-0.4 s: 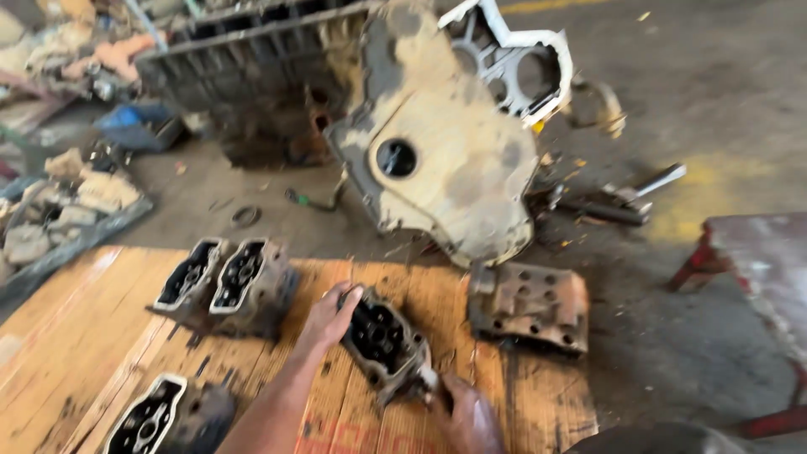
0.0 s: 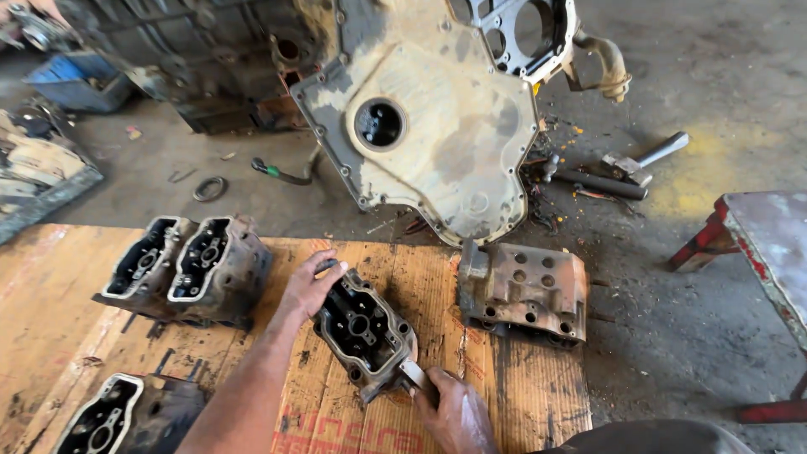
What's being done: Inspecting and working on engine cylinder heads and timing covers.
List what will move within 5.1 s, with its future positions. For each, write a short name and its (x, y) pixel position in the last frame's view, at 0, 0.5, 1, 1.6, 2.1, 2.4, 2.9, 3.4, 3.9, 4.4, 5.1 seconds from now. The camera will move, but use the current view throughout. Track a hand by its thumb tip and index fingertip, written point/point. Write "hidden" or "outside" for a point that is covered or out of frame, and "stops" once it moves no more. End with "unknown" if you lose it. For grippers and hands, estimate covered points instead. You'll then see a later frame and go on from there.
greasy metal cylinder head: (363, 333) (365, 333) (355, 343) (355, 360) (363, 367) (372, 358) stops
flat metal scraper blade: (420, 380) (413, 377) (430, 321) (412, 344) (414, 401) (410, 392) (400, 396) (399, 409) (411, 381) (404, 395) (423, 353)
left hand: (344, 268)/(334, 253) (340, 266)/(352, 260) (297, 308)/(303, 295) (293, 350)/(291, 349) (302, 352)/(292, 357) (315, 346)/(314, 351) (320, 346)/(313, 347) stops
right hand: (416, 391)/(427, 386) (412, 389)/(423, 380) (438, 334)/(442, 331) (416, 358)/(425, 352) (402, 408)/(424, 376) (401, 409)/(401, 400) (420, 404)/(413, 378) (393, 415)/(396, 395) (408, 399)/(408, 380) (406, 395)/(397, 399) (423, 373)/(429, 334)

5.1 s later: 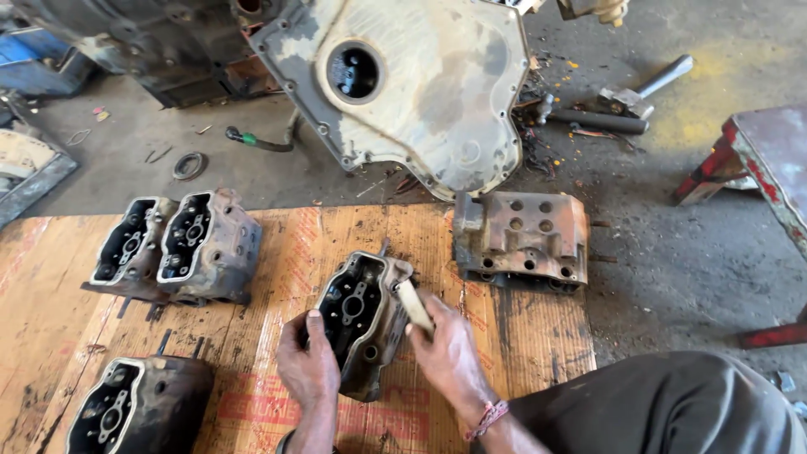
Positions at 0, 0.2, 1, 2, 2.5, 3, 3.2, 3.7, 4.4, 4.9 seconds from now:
flat metal scraper blade: (414, 306) (404, 287) (404, 305) (398, 287) (402, 297) (391, 292) (393, 301) (394, 288) (392, 327) (396, 314)
left hand: (313, 313)/(310, 314) (313, 312)/(311, 315) (313, 312)/(310, 315) (309, 312)/(305, 314) (310, 311)/(306, 314) (308, 311)/(304, 314) (308, 312)/(302, 315) (307, 316)/(293, 320) stops
right hand: (415, 325)/(418, 288) (426, 312)/(409, 273) (411, 330)/(398, 302) (402, 308)/(399, 280) (395, 313)/(394, 293) (389, 309)/(391, 289) (389, 312)/(390, 294) (390, 302)/(392, 283) (390, 345)/(390, 316) (391, 341)/(391, 315)

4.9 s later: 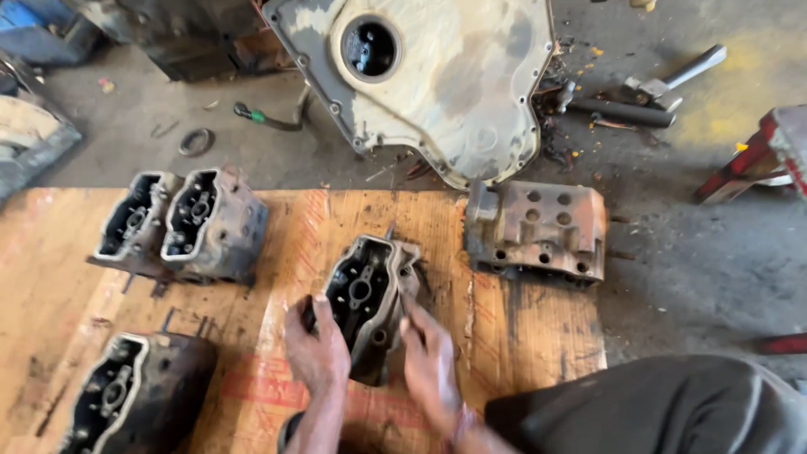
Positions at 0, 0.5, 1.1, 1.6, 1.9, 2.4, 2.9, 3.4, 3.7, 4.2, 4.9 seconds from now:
flat metal scraper blade: (407, 306) (408, 309) (406, 318) (409, 311) (396, 343) (400, 336) (405, 301) (406, 304) (410, 301) (402, 284) (410, 303)
right hand: (401, 334)/(402, 308) (402, 333)/(403, 312) (406, 337)/(411, 324) (403, 337)/(406, 320) (396, 359)/(398, 336) (405, 342)/(404, 318) (400, 327)/(401, 303) (405, 325)/(405, 303) (406, 317)/(403, 296) (405, 313)/(400, 290) (405, 318)/(405, 297)

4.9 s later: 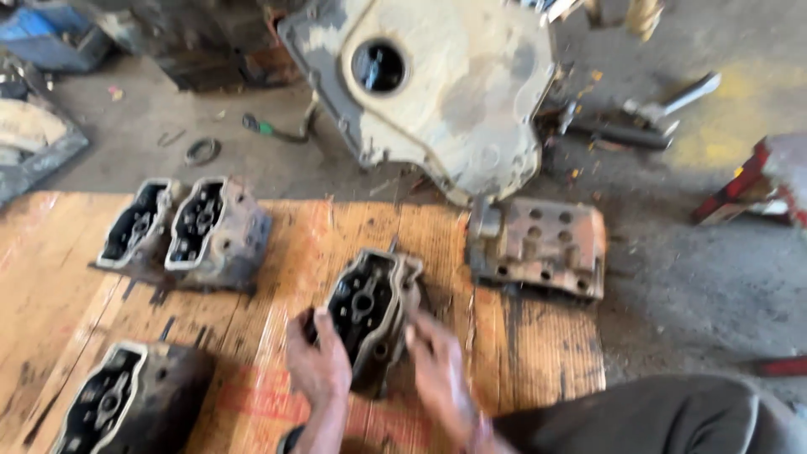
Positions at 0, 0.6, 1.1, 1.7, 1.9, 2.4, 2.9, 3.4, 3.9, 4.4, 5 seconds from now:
flat metal scraper blade: (411, 314) (411, 322) (398, 353) (413, 324) (415, 332) (416, 324) (409, 346) (406, 358) (417, 350) (406, 357) (415, 330)
right hand: (406, 329)/(406, 307) (410, 340)/(414, 321) (410, 358)/(404, 342) (415, 339)/(413, 320) (410, 352)/(403, 334) (425, 343)/(418, 327) (411, 365)/(399, 345) (410, 372)/(403, 351) (414, 368)/(411, 347) (409, 373)/(413, 345) (419, 339)/(419, 320)

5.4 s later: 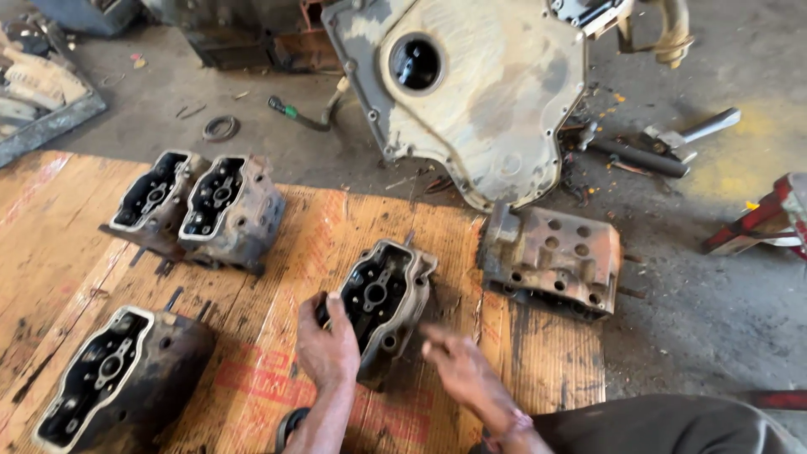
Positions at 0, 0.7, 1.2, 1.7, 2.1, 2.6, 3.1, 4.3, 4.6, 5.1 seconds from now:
flat metal scraper blade: (422, 334) (435, 303) (435, 297) (435, 290) (435, 295) (434, 295) (438, 293) (444, 276) (441, 286) (441, 287)
right hand: (430, 342)/(427, 323) (434, 322)/(441, 307) (434, 317)/(440, 307) (434, 315)/(434, 300) (434, 318)/(431, 307) (433, 309)/(434, 297) (440, 308)/(434, 299) (442, 297)/(438, 280) (443, 291)/(442, 269) (448, 307)/(434, 290)

